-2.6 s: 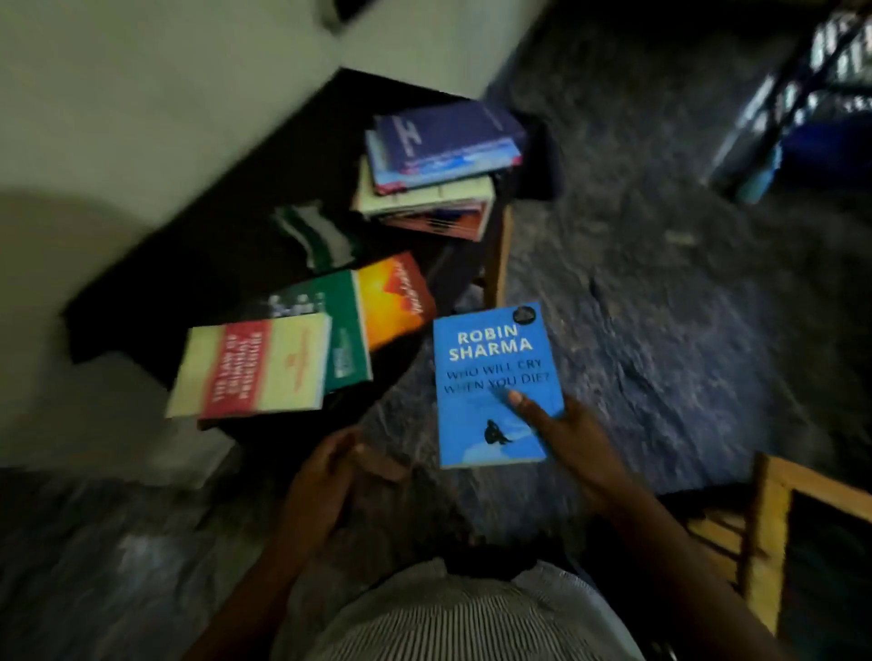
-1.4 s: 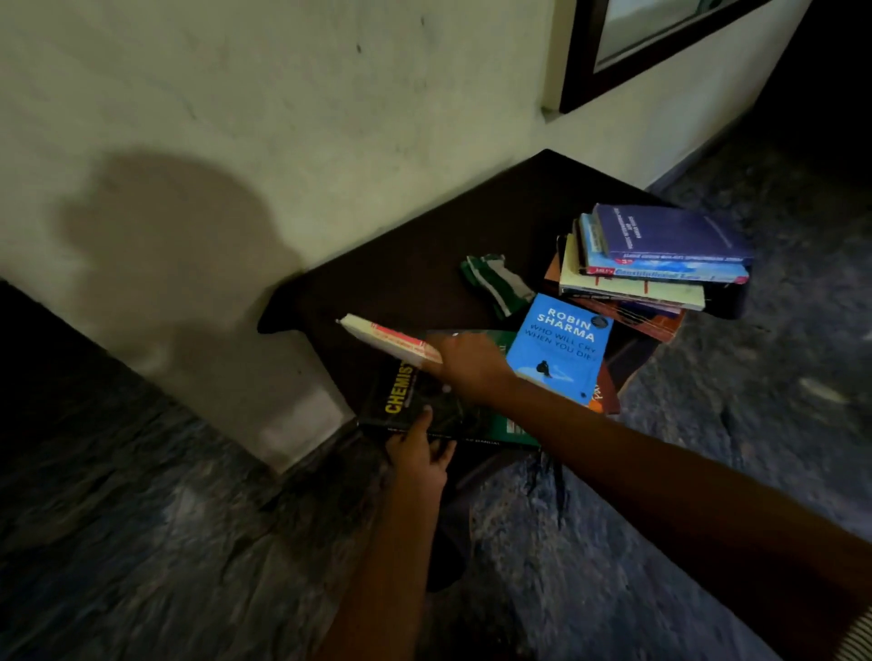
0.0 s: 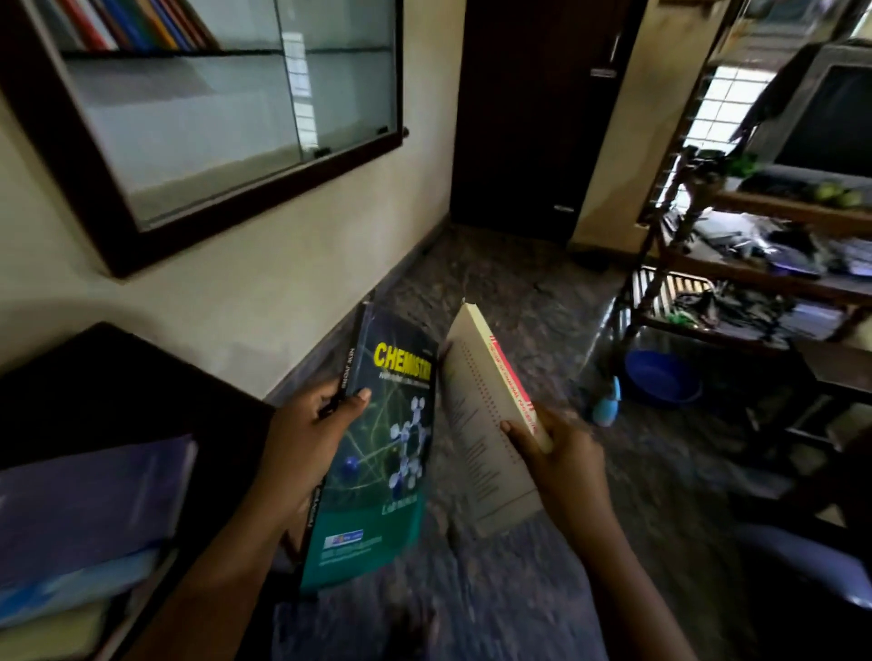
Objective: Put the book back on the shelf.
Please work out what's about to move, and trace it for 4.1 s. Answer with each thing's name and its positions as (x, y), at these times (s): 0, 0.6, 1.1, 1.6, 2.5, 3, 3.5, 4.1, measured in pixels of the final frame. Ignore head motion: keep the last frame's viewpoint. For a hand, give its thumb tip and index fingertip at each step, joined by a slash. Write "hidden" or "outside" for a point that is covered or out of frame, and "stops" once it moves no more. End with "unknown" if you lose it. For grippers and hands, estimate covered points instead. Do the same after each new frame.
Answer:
cream and red Criminal Procedure book: (490, 416) (424, 194) (363, 50) outside outside outside outside outside
black and green Chemistry lab manual: (375, 447) (354, 213) (293, 66) outside outside stops
left hand: (375, 392)/(377, 383) (332, 178)/(331, 172) (283, 18)/(277, 14) outside (217, 20)/outside (212, 24)/outside (207, 25)/outside (207, 27)/outside
right hand: (506, 418)/(512, 395) (435, 197)/(435, 189) (373, 53)/(368, 40) outside outside (200, 10)/outside (205, 17)/outside (220, 34)/(201, 10)

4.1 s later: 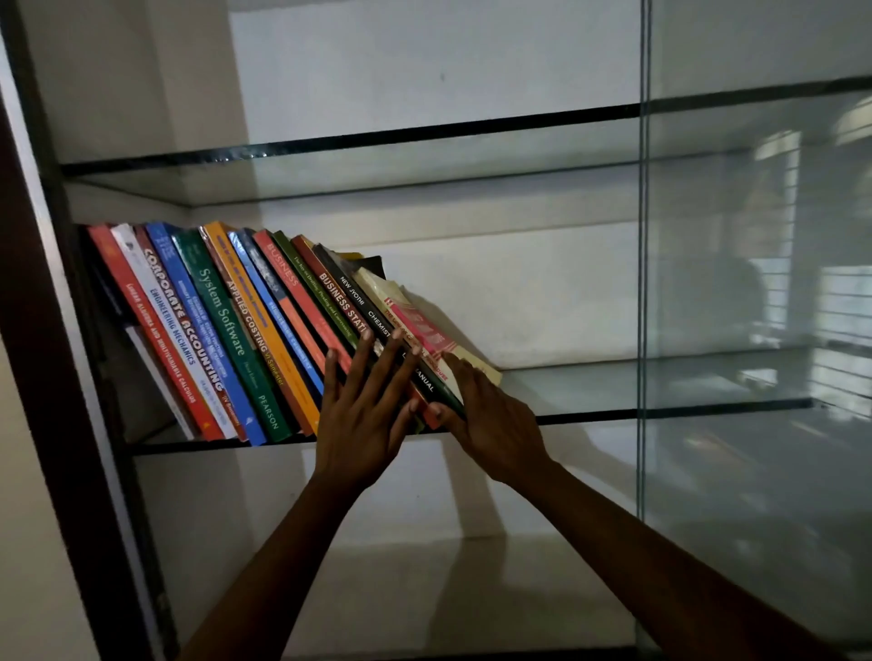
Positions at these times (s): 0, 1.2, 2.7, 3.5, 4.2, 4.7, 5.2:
right hand: (431, 405)/(446, 353) (440, 361)/(440, 346) unknown

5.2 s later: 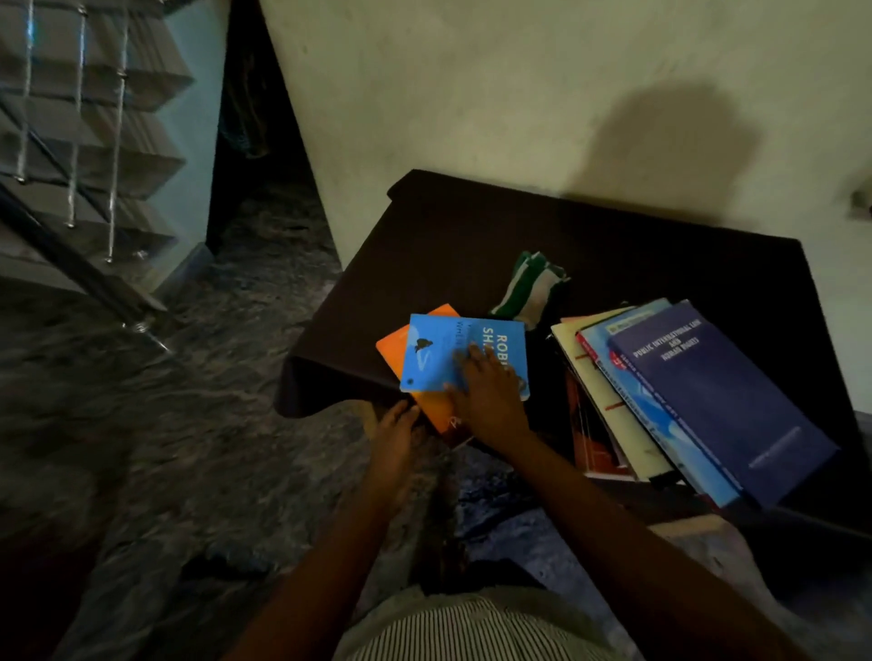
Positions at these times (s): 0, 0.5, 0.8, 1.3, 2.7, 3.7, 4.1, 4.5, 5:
purple International Law book: (722, 398) (711, 387) (732, 375) (798, 346) outside outside outside outside outside
light blue Constitutional Law book: (661, 416) (661, 416) (656, 405) (749, 378) outside outside outside outside outside
left hand: (413, 411)/(418, 404) (619, 408)/(613, 387) (644, 396)/(644, 389) (758, 384)/(720, 331) outside outside outside outside outside
right hand: (449, 386)/(461, 355) (666, 414)/(696, 371) (682, 392)/(691, 349) (810, 371)/(805, 336) outside outside outside outside outside

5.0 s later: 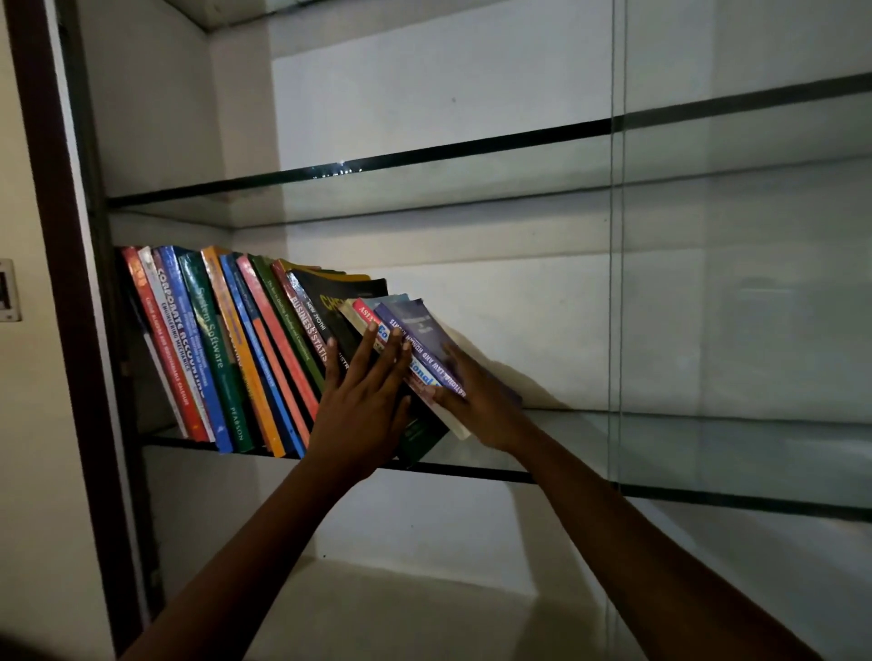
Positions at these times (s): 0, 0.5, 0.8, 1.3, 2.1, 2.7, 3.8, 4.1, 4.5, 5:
purple International Law book: (436, 348) (452, 372) stops
black paperback book: outside outside outside outside outside outside hidden hidden outside (465, 305)
cream Jurisprudence book: outside outside outside outside outside outside hidden outside (159, 545) (334, 326)
left hand: (416, 389)/(404, 356) outside unknown
right hand: (431, 386)/(442, 347) outside unknown

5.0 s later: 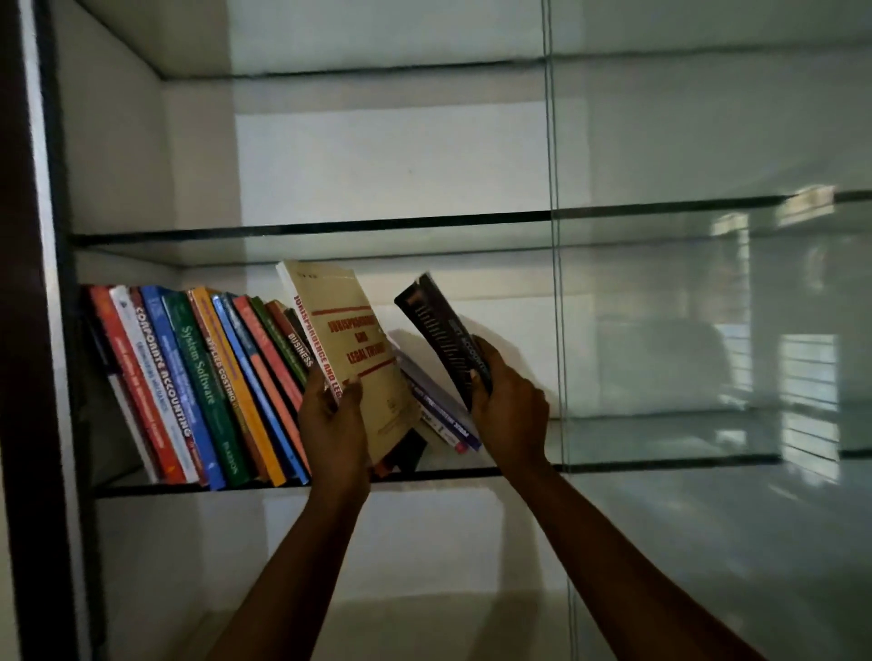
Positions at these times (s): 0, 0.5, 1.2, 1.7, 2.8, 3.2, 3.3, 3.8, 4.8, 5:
black paperback book: (443, 338) (445, 376) (481, 378) stops
cream Jurisprudence book: (353, 357) (388, 382) (474, 340) (442, 375) hidden hidden hidden hidden hidden hidden
left hand: (351, 380)/(338, 347) (386, 411)/(366, 378) (438, 411)/(421, 380) (433, 418)/(416, 386) unknown
right hand: (473, 378)/(478, 339) (435, 396)/(434, 371) (480, 411)/(488, 358) (453, 391)/(450, 382) unknown

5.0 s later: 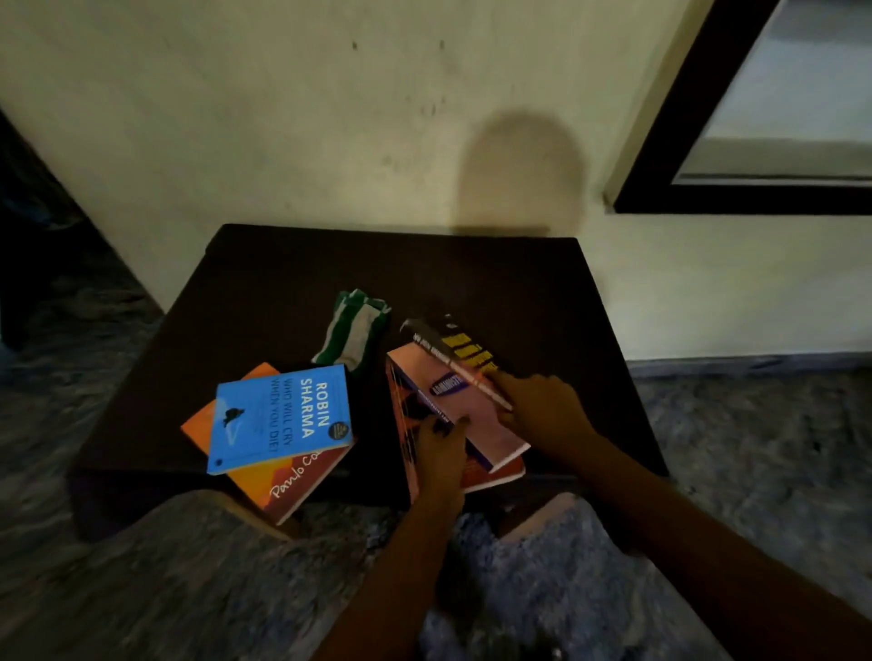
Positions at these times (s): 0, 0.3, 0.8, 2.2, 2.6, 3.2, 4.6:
dark English Grammar book: (463, 361) (549, 349) outside outside outside outside outside
pink Administrative Law book: (459, 406) (517, 374) (759, 397) outside outside outside outside
left hand: (467, 419)/(452, 410) (542, 409)/(526, 380) (804, 418)/(824, 398) outside outside outside outside
right hand: (490, 396)/(487, 358) (595, 385)/(591, 352) outside outside outside outside outside

